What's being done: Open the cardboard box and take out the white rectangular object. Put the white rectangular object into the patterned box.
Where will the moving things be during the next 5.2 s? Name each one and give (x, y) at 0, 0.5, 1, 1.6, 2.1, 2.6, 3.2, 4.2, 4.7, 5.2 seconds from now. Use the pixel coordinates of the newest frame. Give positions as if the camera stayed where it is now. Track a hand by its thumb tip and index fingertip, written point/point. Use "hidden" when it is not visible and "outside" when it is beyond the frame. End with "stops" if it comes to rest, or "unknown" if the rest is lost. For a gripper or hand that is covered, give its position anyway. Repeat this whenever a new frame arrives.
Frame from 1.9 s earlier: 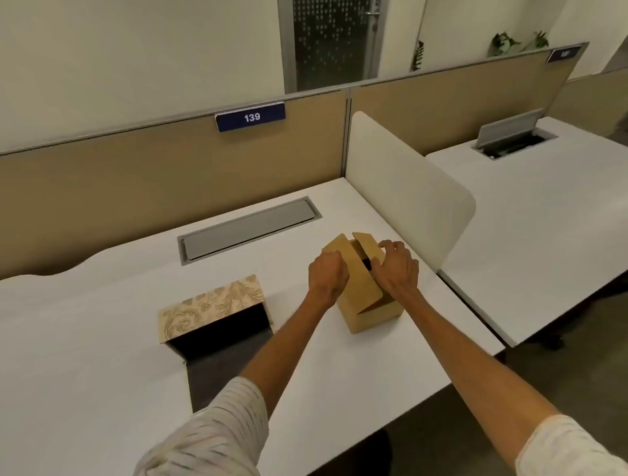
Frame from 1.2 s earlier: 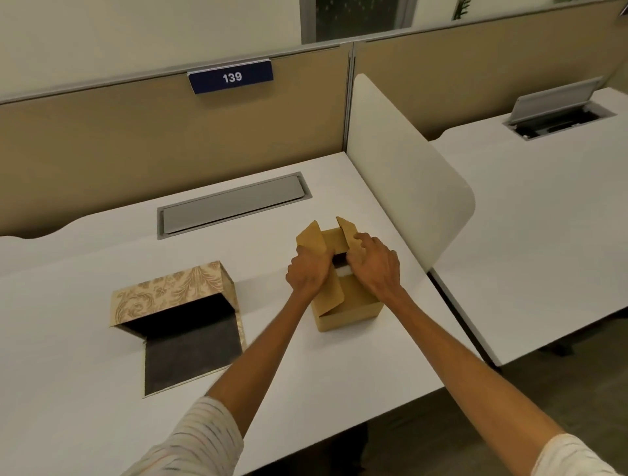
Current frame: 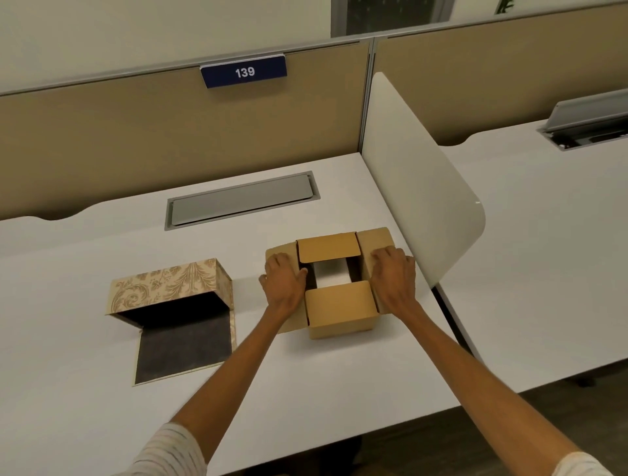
white rectangular tissue stack: (333, 279) (333, 279) (333, 279) (333, 279) (333, 279) (332, 284) (335, 281) (337, 274) (273, 275) (148, 327)
left hand: (304, 268)/(287, 259) (311, 248)/(303, 238) (303, 225)/(301, 223) (298, 243)/(304, 241) (291, 247)/(300, 253) (329, 257)/(319, 246) (334, 264)/(318, 250) (337, 245)/(325, 257) (253, 242)/(250, 241) (139, 315)/(147, 307)
right hand: (385, 264)/(376, 257) (355, 273)/(355, 281) (364, 326)/(356, 315) (353, 333)/(351, 318) (354, 329)/(351, 316) (332, 300)/(350, 295) (327, 302)/(344, 296) (324, 273)/(333, 278) (283, 274)/(302, 272) (193, 291)/(219, 281)

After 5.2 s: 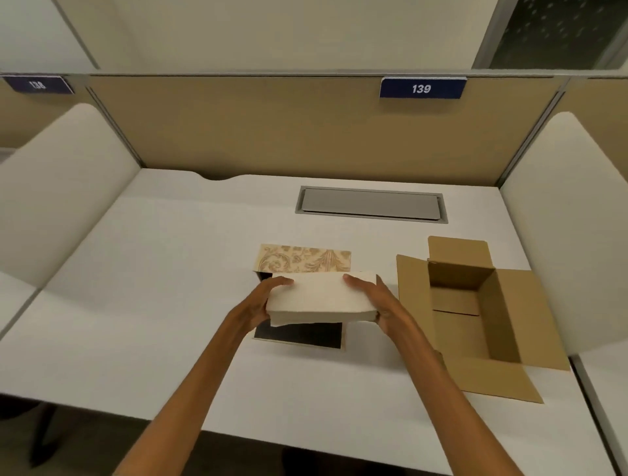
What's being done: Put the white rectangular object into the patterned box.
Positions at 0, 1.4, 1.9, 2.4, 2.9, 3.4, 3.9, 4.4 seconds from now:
white rectangular tissue stack: (322, 297) (296, 302) (295, 301) (293, 300) (292, 298) (292, 298) (291, 299) (284, 304)
left hand: (295, 283)/(294, 278) (280, 305)/(271, 288) (279, 314)/(282, 283) (285, 314)/(278, 285) (295, 310)/(284, 281) (297, 309)/(282, 280) (286, 308)/(282, 287) (278, 286)/(281, 274)
right hand: (344, 277)/(356, 275) (323, 299)/(340, 293) (326, 323)/(318, 287) (314, 320)/(316, 287) (293, 311)/(311, 282) (301, 303)/(313, 280) (300, 308)/(313, 289) (310, 285)/(309, 281)

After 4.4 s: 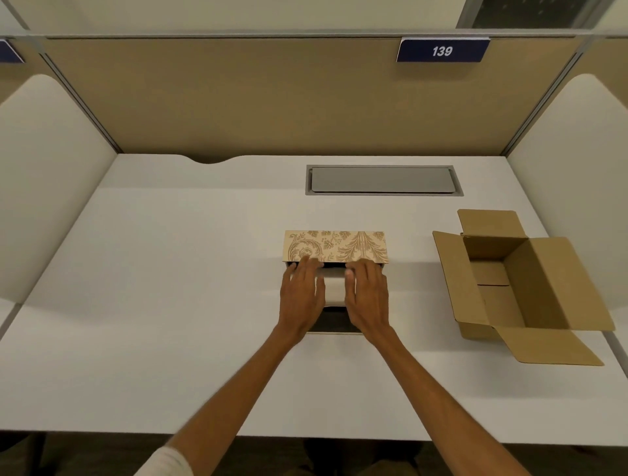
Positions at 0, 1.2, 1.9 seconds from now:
floral patterned tissue box: (336, 258) (336, 276) (334, 296)
left hand: (317, 275)/(318, 262) (332, 283)/(312, 252) (330, 322)/(300, 276)
right hand: (354, 271)/(350, 267) (329, 284)/(355, 252) (333, 320)/(364, 283)

